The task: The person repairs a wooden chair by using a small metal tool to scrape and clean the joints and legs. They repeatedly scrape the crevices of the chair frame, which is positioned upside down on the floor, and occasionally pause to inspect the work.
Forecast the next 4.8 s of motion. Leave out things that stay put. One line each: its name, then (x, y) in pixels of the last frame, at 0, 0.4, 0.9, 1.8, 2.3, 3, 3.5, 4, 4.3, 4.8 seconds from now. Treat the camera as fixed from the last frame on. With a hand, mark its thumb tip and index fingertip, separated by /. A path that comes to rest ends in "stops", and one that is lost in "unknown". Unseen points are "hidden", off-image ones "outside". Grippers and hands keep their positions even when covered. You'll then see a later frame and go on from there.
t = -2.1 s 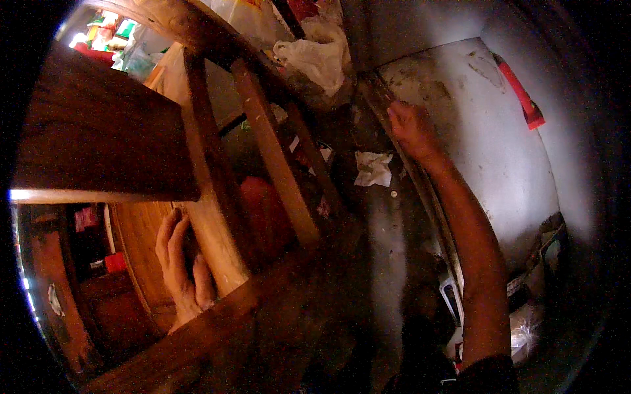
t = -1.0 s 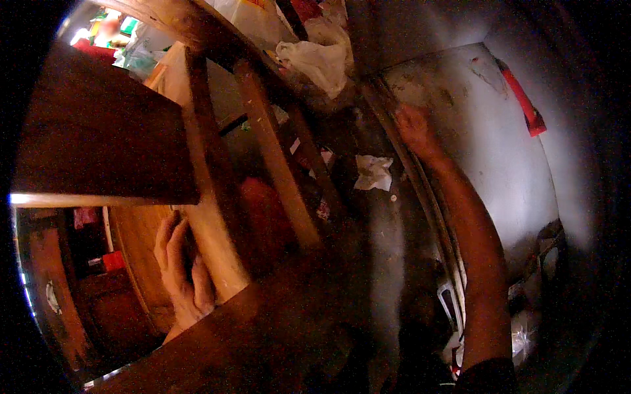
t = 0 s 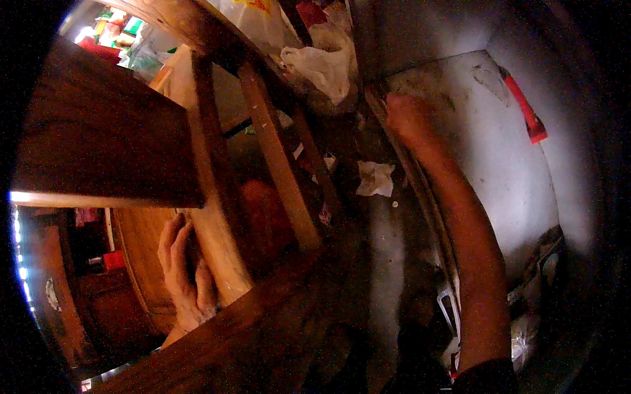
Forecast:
small translucent toothbrush: (383, 94) (380, 104) (387, 105) (398, 109) (451, 269) (441, 230) (411, 164) (387, 134) (408, 171) (401, 174)
left hand: (197, 261)/(186, 225) (194, 265)/(183, 230) (196, 266)/(184, 230) (191, 258)/(183, 223) (192, 269)/(188, 246) (198, 271)/(193, 249) (202, 245)/(192, 218) (201, 248)/(191, 219) (202, 250)/(192, 221) (202, 255)/(191, 226)
right hand: (393, 107)/(394, 106) (380, 121)/(384, 122) (393, 112)/(393, 114) (407, 124)/(409, 125) (451, 280)/(450, 282) (441, 245)/(443, 248) (414, 182)/(418, 185) (385, 144)/(389, 151) (410, 180)/(411, 182) (405, 190)/(408, 189)

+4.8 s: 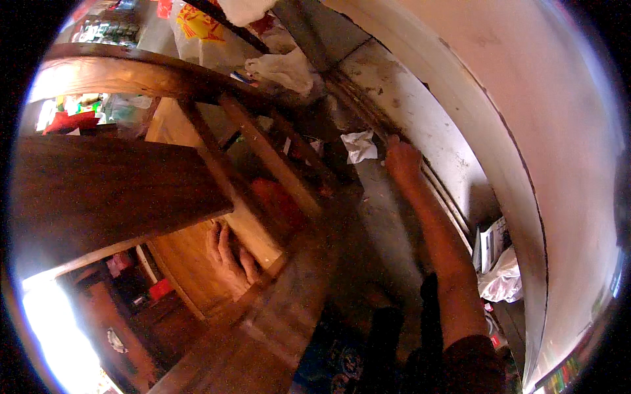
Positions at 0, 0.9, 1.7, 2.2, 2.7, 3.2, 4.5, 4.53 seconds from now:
small translucent toothbrush: (384, 134) (376, 126) (379, 118) (380, 120) (378, 106) hidden (351, 88) (355, 89)
left hand: (238, 247)/(223, 227) (241, 251)/(225, 229) (244, 255)/(228, 234) (247, 258)/(230, 234) (248, 256)/(231, 234) (251, 257)/(235, 236) stops
right hand: (391, 147)/(394, 146) (386, 138)/(388, 136) (389, 128)/(392, 131) (387, 128)/(389, 130) (380, 112)/(383, 112) (351, 85)/(355, 84) (366, 88)/(367, 85) (368, 90)/(370, 88)

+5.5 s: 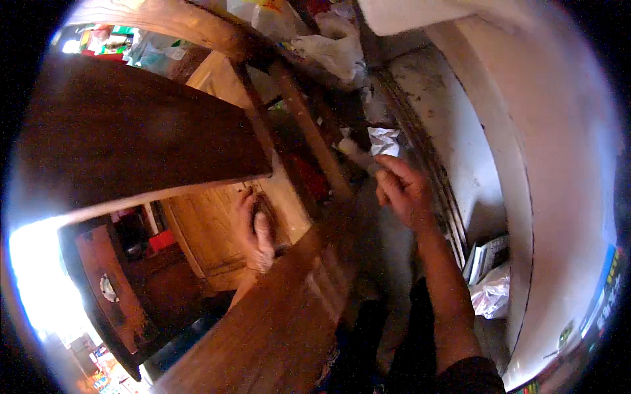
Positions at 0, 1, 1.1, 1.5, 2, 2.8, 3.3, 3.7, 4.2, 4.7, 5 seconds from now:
small translucent toothbrush: (361, 158) (338, 173) (337, 174) (326, 181) hidden hidden hidden hidden hidden (318, 208) (316, 207)
flat metal scraper strip: hidden hidden hidden (346, 131) (319, 139) (437, 136) (422, 138) (416, 131) (399, 107) (397, 107) (387, 97)
left hand: (258, 215)/(248, 196) (303, 193)/(301, 152) (304, 192)/(305, 154) (304, 190)/(311, 169) (310, 194)/(319, 195) (299, 182)/(297, 157) (300, 188)/(302, 177) (293, 192)/(295, 181) (302, 195)/(305, 184) (301, 201)/(304, 190) (301, 205)/(304, 192)
right hand: (376, 174)/(368, 160) (316, 196)/(318, 192) (319, 193)/(321, 190) (351, 140)/(347, 142) (331, 108)/(318, 113) (443, 148)/(445, 147) (429, 143)/(431, 143) (414, 133)/(416, 132) (408, 114)/(409, 111) (404, 113)/(408, 113) (392, 101)/(396, 104)

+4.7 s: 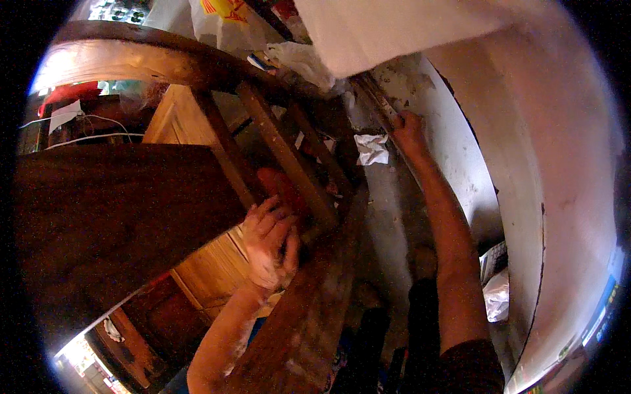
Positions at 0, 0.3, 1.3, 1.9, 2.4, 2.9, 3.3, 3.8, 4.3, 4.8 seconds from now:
flat metal scraper strip: (389, 110) (378, 100) (382, 110) hidden hidden hidden (382, 104) (376, 99) (383, 103) (389, 107)
right hand: (397, 116)/(401, 116) (384, 104)/(388, 107) (386, 122)/(388, 124) (381, 105)/(383, 104) (377, 96)/(374, 89) (388, 111)/(386, 100) (384, 101)/(387, 88) (379, 103)/(382, 94) (384, 93)/(385, 88) (394, 106)/(396, 96)

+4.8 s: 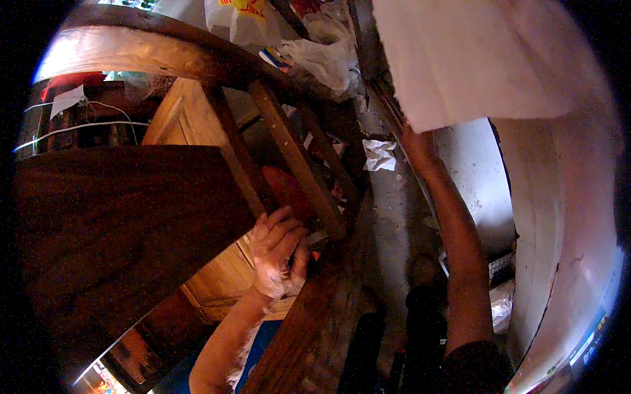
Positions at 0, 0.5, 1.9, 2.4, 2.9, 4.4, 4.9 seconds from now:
flat metal scraper strip: (398, 116) hidden (438, 199) (407, 133) (384, 103) hidden (390, 122)
left hand: (300, 243)/(303, 231) (295, 245)/(298, 233) (291, 233)/(293, 224) (294, 235)/(296, 225) (295, 242)/(298, 230) (299, 245)/(298, 232) (303, 244)/(299, 232)
right hand: (403, 116)/(406, 106) (386, 107)/(386, 95) (435, 214)/(438, 214) (409, 145)/(411, 143) (383, 115)/(385, 112) (389, 108)/(389, 101) (396, 123)/(398, 114)

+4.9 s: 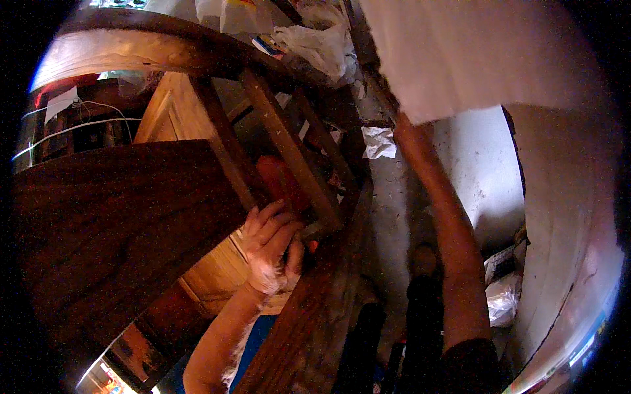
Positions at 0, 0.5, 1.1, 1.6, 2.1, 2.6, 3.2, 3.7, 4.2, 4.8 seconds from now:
flat metal scraper strip: (392, 108) (393, 103) (393, 95) (390, 87) (398, 96) (390, 87) (393, 90) (403, 102) (406, 114) (396, 93)
right hand: (399, 110)/(400, 100) (391, 89)/(392, 85) (394, 108)/(394, 105) (386, 97)/(386, 93) (397, 109)/(398, 105) (387, 106)/(387, 103) (392, 106)/(394, 103) (405, 113)/(409, 115) (411, 127)/(413, 127) (399, 99)/(403, 100)

